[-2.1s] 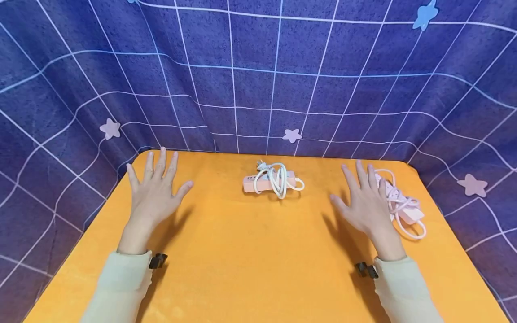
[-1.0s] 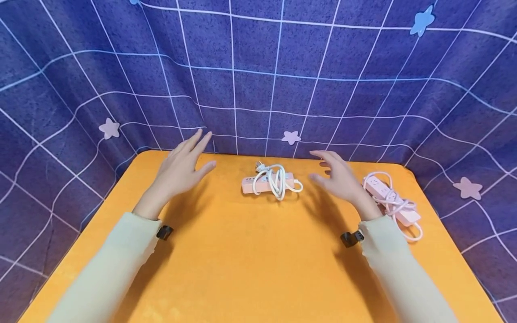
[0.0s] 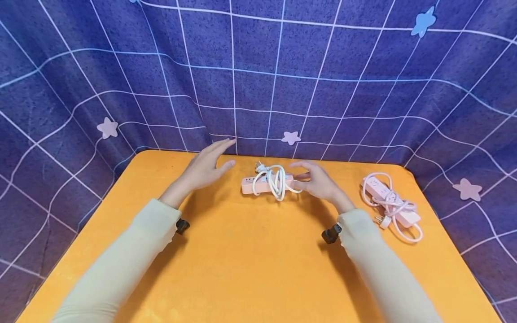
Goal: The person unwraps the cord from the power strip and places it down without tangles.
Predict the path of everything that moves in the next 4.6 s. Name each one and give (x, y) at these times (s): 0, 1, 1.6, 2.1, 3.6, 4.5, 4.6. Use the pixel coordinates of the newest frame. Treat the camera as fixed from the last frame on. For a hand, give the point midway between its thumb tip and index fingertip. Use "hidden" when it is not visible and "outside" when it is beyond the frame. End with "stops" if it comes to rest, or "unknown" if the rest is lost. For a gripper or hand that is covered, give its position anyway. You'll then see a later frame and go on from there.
left hand: (230, 150) (238, 160) (236, 162) (240, 162) (269, 161) (275, 168) (275, 169)
right hand: (284, 176) (280, 182) (278, 183) (277, 184) (282, 184) stops

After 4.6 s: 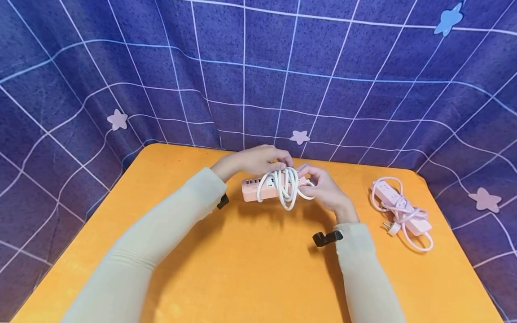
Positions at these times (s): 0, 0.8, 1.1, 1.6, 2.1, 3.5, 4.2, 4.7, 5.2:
pink power strip with white cord: (275, 187) (280, 180) (284, 169) (293, 159) (292, 157) (289, 165) stops
left hand: (283, 168) (284, 159) (279, 152) (264, 160) (252, 174) (231, 196) (251, 181) (252, 184) (248, 178)
right hand: (291, 185) (296, 181) (299, 172) (308, 166) (307, 163) (307, 169) stops

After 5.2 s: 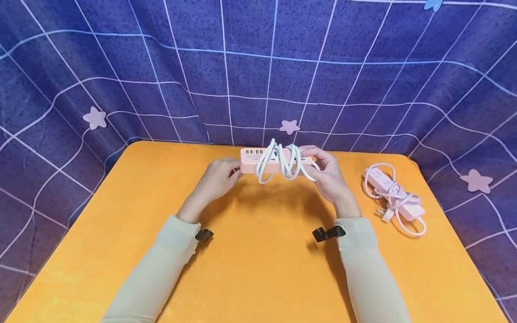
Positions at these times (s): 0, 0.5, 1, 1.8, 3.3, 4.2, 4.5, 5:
pink power strip with white cord: (275, 161) (277, 159) (276, 160) (277, 157) (280, 154) stops
left hand: (236, 173) (238, 162) (234, 153) (226, 140) (216, 160) (195, 175) (182, 182) (174, 205)

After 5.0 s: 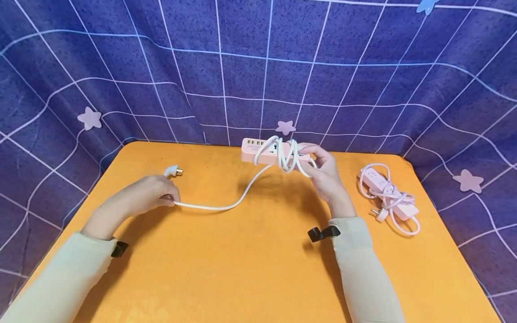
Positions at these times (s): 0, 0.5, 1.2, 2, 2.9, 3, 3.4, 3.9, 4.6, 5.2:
left hand: (170, 206) (169, 212) (225, 188) (245, 180) (246, 178) (245, 176) (239, 164) (233, 151) (231, 141) (231, 143)

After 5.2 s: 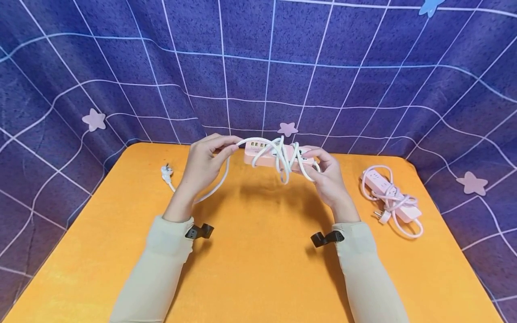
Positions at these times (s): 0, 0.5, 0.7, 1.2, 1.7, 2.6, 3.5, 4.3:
left hand: (234, 144) (234, 151) (229, 157) (211, 187) (221, 240) (190, 240) (219, 199) (244, 178)

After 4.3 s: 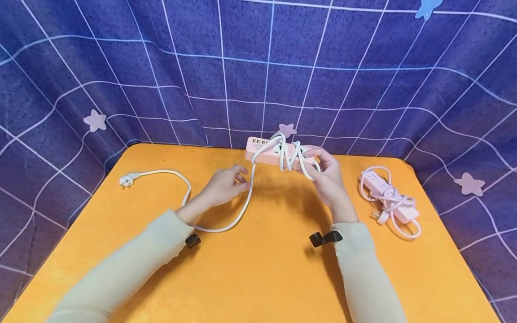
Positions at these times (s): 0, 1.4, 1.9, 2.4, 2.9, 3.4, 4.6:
left hand: (244, 178) (239, 157) (234, 144) (230, 136) (224, 143) (216, 170) (194, 236)

